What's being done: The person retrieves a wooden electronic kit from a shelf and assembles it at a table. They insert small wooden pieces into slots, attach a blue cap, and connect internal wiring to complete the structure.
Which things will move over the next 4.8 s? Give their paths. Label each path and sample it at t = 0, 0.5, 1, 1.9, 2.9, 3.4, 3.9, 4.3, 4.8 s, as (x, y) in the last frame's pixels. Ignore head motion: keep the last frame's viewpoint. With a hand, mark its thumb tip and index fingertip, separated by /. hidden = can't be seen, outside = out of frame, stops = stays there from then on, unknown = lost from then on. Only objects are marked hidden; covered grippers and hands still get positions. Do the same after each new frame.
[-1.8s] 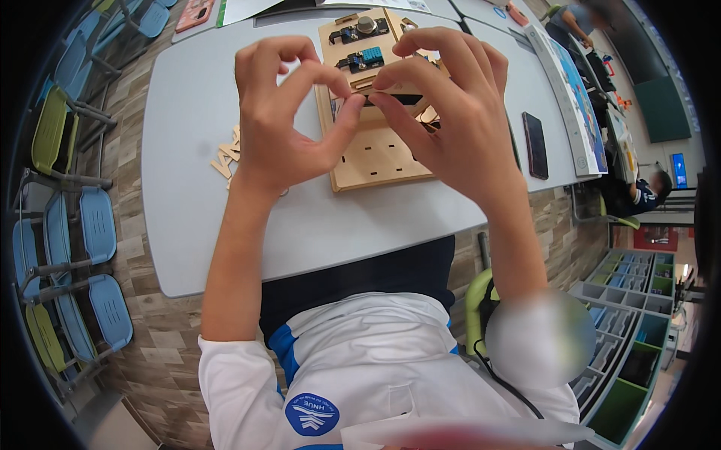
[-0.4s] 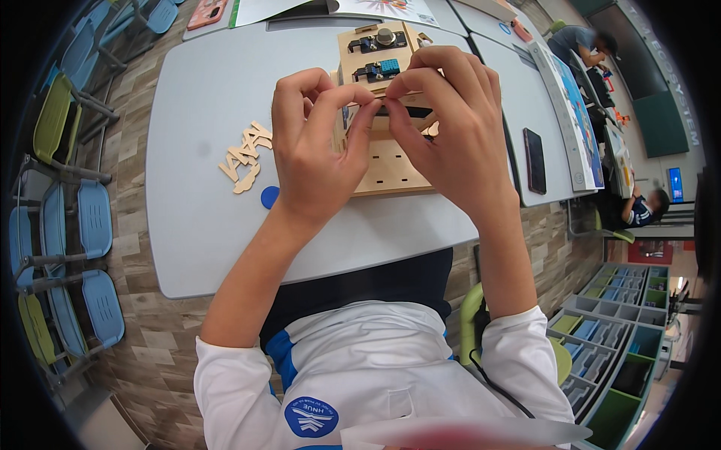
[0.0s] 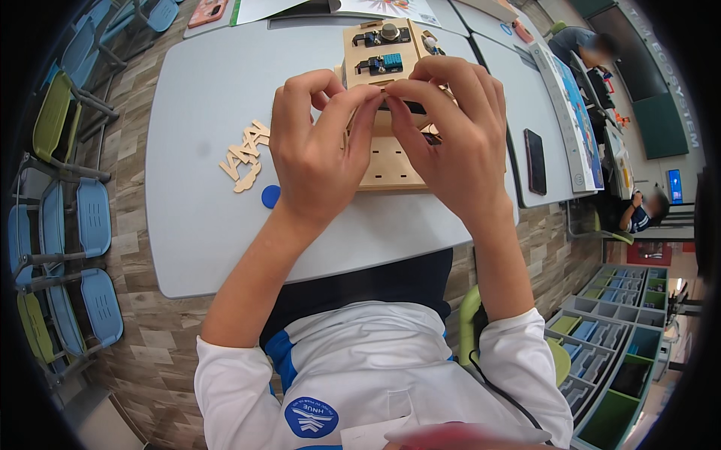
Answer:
small wooden peg: (383, 92) (382, 90) (383, 94) (309, 182) stops
left hand: (368, 101)/(371, 89) (367, 97)/(366, 86) (369, 100)/(365, 90) (328, 184)/(323, 169) (412, 104)/(422, 92) (410, 94)/(421, 85) (408, 95)/(424, 83) (412, 99)/(426, 88) (407, 95)/(426, 83)
right hand: (395, 106)/(404, 94) (397, 96)/(405, 88) (397, 103)/(406, 89) (445, 114)/(455, 107) (440, 110)/(442, 102) (435, 109)/(443, 102) (432, 106)/(442, 103) (441, 109)/(443, 99) (438, 103)/(443, 100)

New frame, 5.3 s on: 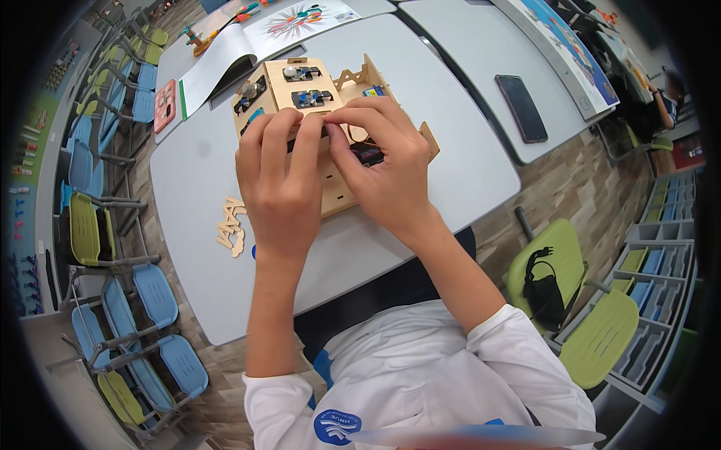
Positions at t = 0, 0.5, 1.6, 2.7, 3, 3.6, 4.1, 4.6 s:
left hand: (311, 141)/(311, 117) (305, 138)/(310, 103) (222, 91)/(225, 79) (250, 98)/(254, 94) (249, 100)/(254, 95) (247, 97)/(252, 95) (243, 108)/(250, 95) (236, 105)/(235, 99)
right hand: (335, 132)/(335, 116) (331, 127)/(337, 113) (370, 87)/(365, 72) (252, 85)/(261, 79) (253, 87)/(261, 81) (252, 83)/(262, 72) (243, 81)/(249, 79) (252, 73)/(262, 66)

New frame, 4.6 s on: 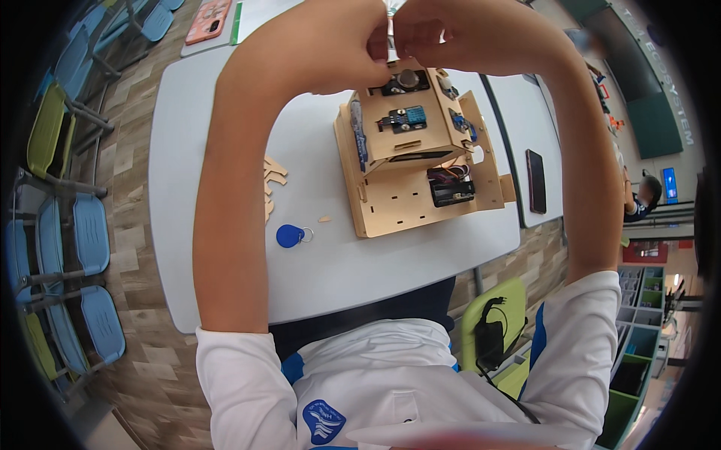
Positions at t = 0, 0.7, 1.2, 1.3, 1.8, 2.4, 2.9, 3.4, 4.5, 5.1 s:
wooden model house with sensors: (417, 146) (417, 146) (417, 146) (417, 146) (417, 146) (417, 146) (417, 146) (439, 127) (437, 118) (446, 118)
left hand: (372, 66)/(362, 57) (365, 68)/(365, 56) (375, 65)/(366, 57) (375, 63)/(366, 57) (373, 64)/(361, 60) (375, 70)/(365, 64) (387, 49)/(380, 43) (447, 101)/(429, 58) (411, 54)/(400, 33) (409, 55)/(399, 37)
right hand: (422, 52)/(420, 50) (429, 52)/(412, 56) (451, 74)/(440, 67) (449, 74)/(438, 68) (447, 75)/(440, 68) (436, 77)/(434, 73) (443, 76)/(440, 68) (470, 73)/(466, 65) (473, 113)/(479, 104) (469, 118)/(477, 104)

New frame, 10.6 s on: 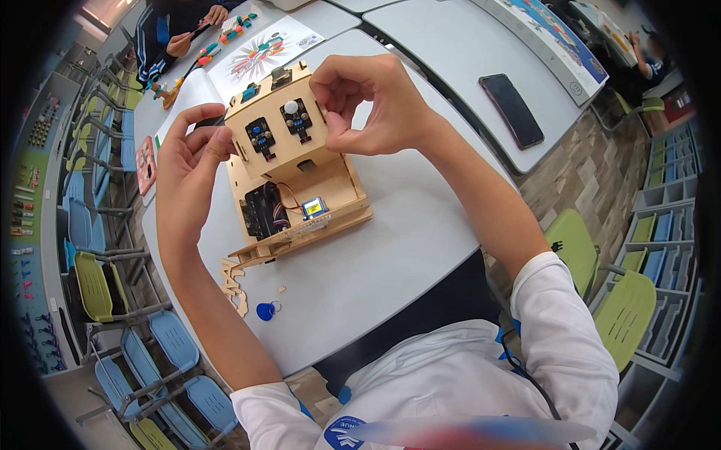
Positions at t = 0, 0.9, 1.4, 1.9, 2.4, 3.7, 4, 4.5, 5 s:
left hand: (229, 125)/(224, 111) (231, 125)/(226, 109) (244, 167)/(234, 149) (246, 159)/(237, 144) (248, 154)/(239, 138) (248, 153)/(231, 129) (250, 156)/(231, 130) (244, 157)/(232, 128) (246, 161)/(235, 131)
right hand: (333, 122)/(326, 105) (334, 123)/(326, 102) (337, 117)/(329, 94) (334, 115)/(332, 96) (336, 108)/(351, 117) (342, 114)/(352, 114) (340, 115)/(352, 115) (338, 113)/(346, 115) (337, 126)/(350, 123)

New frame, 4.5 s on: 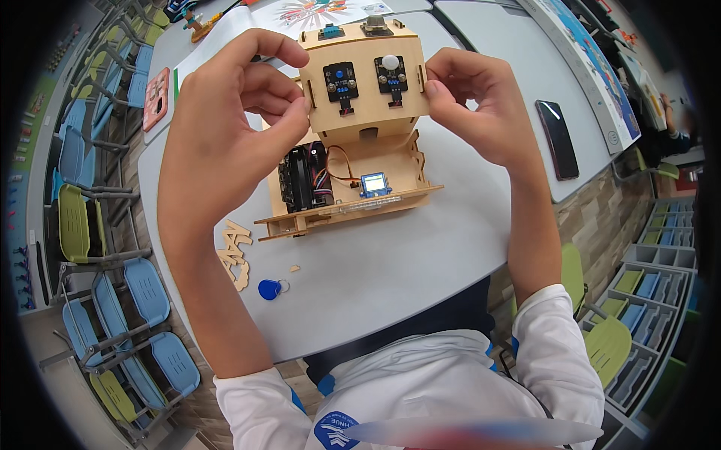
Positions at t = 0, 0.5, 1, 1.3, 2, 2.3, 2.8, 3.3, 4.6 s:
left hand: (303, 106)/(296, 66) (302, 111)/(299, 72) (291, 109)/(284, 87) (290, 107)/(287, 87) (287, 109)/(286, 93) (293, 108)/(293, 91) (294, 111)/(296, 88) (297, 111)/(292, 89) (282, 102)/(287, 94)
right hand: (421, 91)/(425, 95) (417, 104)/(431, 105) (419, 95)/(425, 73) (423, 92)/(427, 80) (423, 94)/(414, 75) (420, 93)/(417, 74) (422, 94)/(415, 71) stops

